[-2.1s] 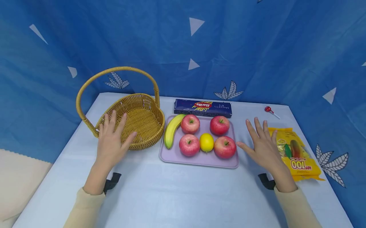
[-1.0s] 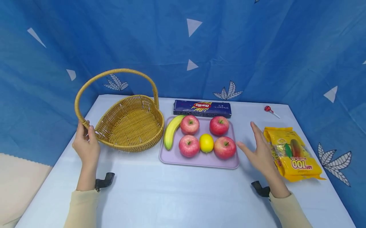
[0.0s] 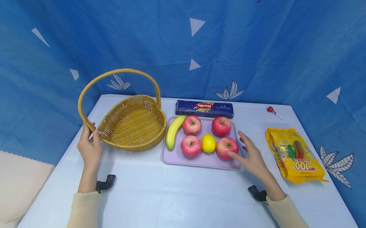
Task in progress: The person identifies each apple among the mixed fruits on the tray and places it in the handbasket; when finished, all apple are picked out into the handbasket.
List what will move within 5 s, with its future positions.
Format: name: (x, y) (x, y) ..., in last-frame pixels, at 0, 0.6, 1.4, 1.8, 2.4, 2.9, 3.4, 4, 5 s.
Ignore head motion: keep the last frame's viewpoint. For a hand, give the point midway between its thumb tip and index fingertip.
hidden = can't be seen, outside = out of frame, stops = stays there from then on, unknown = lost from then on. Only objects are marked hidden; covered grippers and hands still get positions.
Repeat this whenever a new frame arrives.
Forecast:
red apple: (227, 149) (227, 149) (231, 143) (218, 133) (169, 120) (143, 116) (134, 113) (135, 119) (133, 120)
right hand: (234, 142) (229, 148) (234, 142) (220, 131) (169, 119) (142, 114) (133, 112) (133, 118) (132, 119)

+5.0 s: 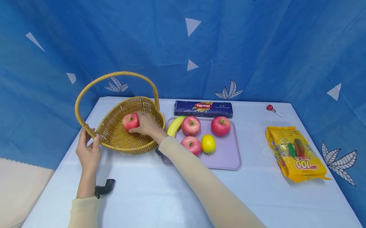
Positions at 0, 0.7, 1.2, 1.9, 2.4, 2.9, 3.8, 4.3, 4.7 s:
right hand: (130, 121) (130, 121) (130, 119) (142, 122) (192, 117) (222, 115) (224, 120) (224, 122) (223, 123)

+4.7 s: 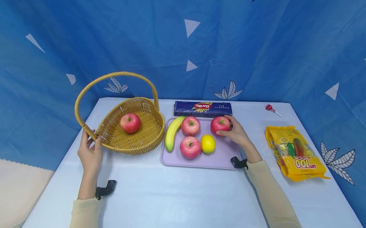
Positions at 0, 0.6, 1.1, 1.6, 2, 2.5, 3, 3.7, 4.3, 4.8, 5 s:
red apple: (220, 126) (220, 126) (220, 126) (221, 124) (222, 121) (209, 117) (182, 110) (141, 121) (136, 126) (133, 127) (133, 128)
right hand: (222, 123) (222, 123) (222, 124) (223, 121) (225, 117) (210, 113) (182, 107) (139, 119) (135, 126) (131, 127) (131, 127)

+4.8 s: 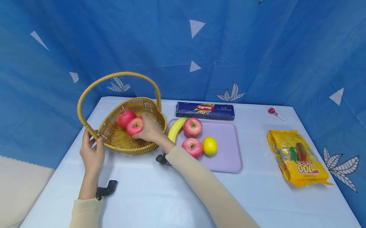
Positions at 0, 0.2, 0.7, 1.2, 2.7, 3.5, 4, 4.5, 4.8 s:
red apple: (136, 127) (135, 128) (138, 130) (137, 131) (133, 134) stops
right hand: (133, 127) (133, 127) (135, 130) (131, 126) (120, 123) (120, 122) (143, 122) (182, 123) (198, 127)

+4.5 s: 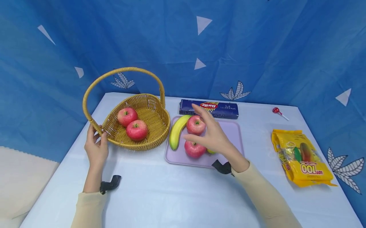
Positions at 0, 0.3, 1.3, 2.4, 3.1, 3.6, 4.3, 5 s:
red apple: (195, 148) (195, 148) (195, 148) (195, 148) (196, 146) (196, 147) (197, 144) (180, 125)
right hand: (187, 121) (203, 125) (203, 134) (195, 144) (195, 148) (195, 148) (197, 145) (180, 126)

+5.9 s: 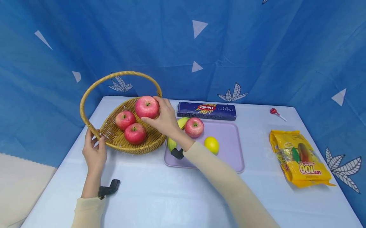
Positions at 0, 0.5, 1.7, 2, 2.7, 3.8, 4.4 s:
right hand: (146, 107) (143, 108) (141, 112) (142, 113) (144, 112) (140, 112) (139, 117)

